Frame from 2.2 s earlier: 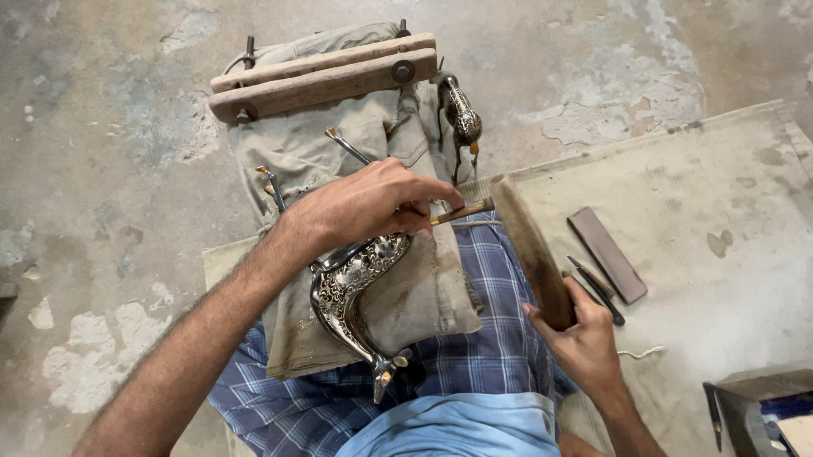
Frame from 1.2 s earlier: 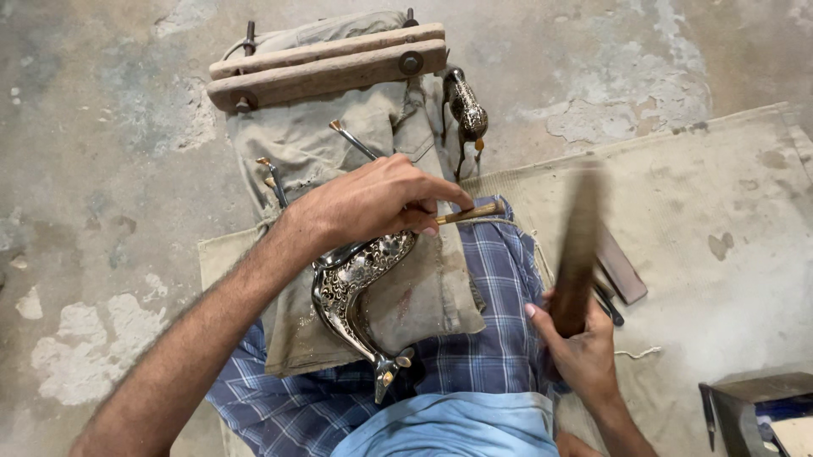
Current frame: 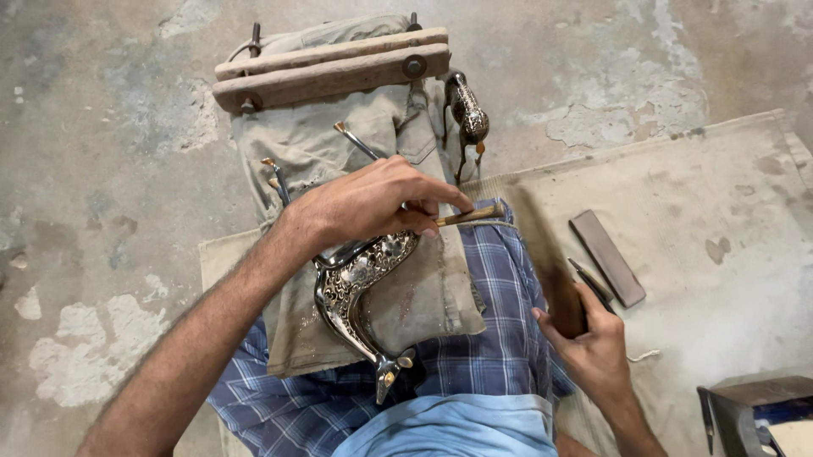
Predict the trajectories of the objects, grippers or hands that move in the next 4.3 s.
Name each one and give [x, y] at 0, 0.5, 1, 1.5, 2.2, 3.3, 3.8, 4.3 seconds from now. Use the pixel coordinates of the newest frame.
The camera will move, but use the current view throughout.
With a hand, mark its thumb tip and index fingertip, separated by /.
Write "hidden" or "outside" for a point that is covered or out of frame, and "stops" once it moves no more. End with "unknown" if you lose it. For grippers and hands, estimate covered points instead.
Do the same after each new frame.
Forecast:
flat wooden mallet stick: [544, 260] [534, 264] [558, 268] [622, 280] [521, 204] [448, 179] [434, 178] [420, 170]
small metal chisel punch: [466, 216] [464, 213] [470, 226] [386, 183] [364, 222] [356, 214] stops
left hand: [435, 233]/[469, 208] [430, 233]/[465, 206] [434, 238]/[470, 217] [387, 216]/[382, 171] [383, 231]/[355, 205] [380, 222]/[354, 210] [379, 222]/[349, 203] [382, 224]/[351, 199]
right hand: [532, 317]/[550, 297] [533, 320]/[551, 307] [536, 317]/[558, 307] [543, 336]/[566, 304] [566, 251]/[568, 195] [550, 193]/[468, 145] [553, 187]/[484, 145] [521, 207]/[464, 124]

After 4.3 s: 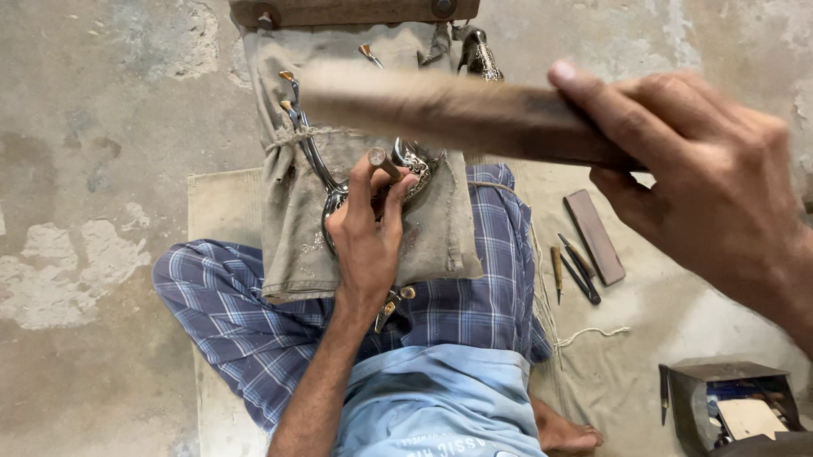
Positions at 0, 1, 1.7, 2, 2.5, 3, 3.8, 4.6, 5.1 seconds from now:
flat wooden mallet stick: [483, 117] [508, 134] [494, 113] [499, 114] [588, 92] [548, 166] [556, 174] [607, 162] [592, 177]
small metal chisel punch: [387, 166] [395, 163] [381, 156] [385, 155] [428, 140] [450, 156] [449, 157] [454, 158] [456, 159]
left hand: [406, 184]/[381, 152] [407, 178]/[385, 147] [403, 179]/[372, 142] [405, 178]/[376, 144] [419, 176]/[423, 126] [428, 188]/[452, 145] [428, 189]/[453, 143] [427, 191]/[455, 145] [429, 191]/[458, 150]
right hand: [569, 166]/[547, 69] [610, 165]/[565, 101] [598, 135]/[543, 67] [597, 133]/[527, 59] [611, 189]/[645, 100] [567, 227]/[589, 168] [608, 223]/[605, 165] [603, 223]/[635, 165] [586, 236]/[613, 182]

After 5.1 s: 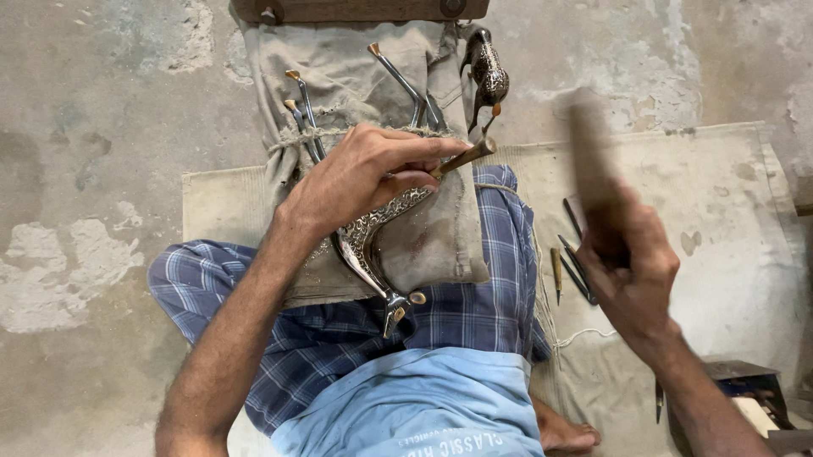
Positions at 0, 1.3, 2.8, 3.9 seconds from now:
flat wooden mallet stick: [594, 178] [619, 168] [598, 192] [599, 165]
right hand: [586, 236]/[616, 184] [624, 225]/[663, 171] [628, 220]/[656, 184] [622, 228]/[658, 173]

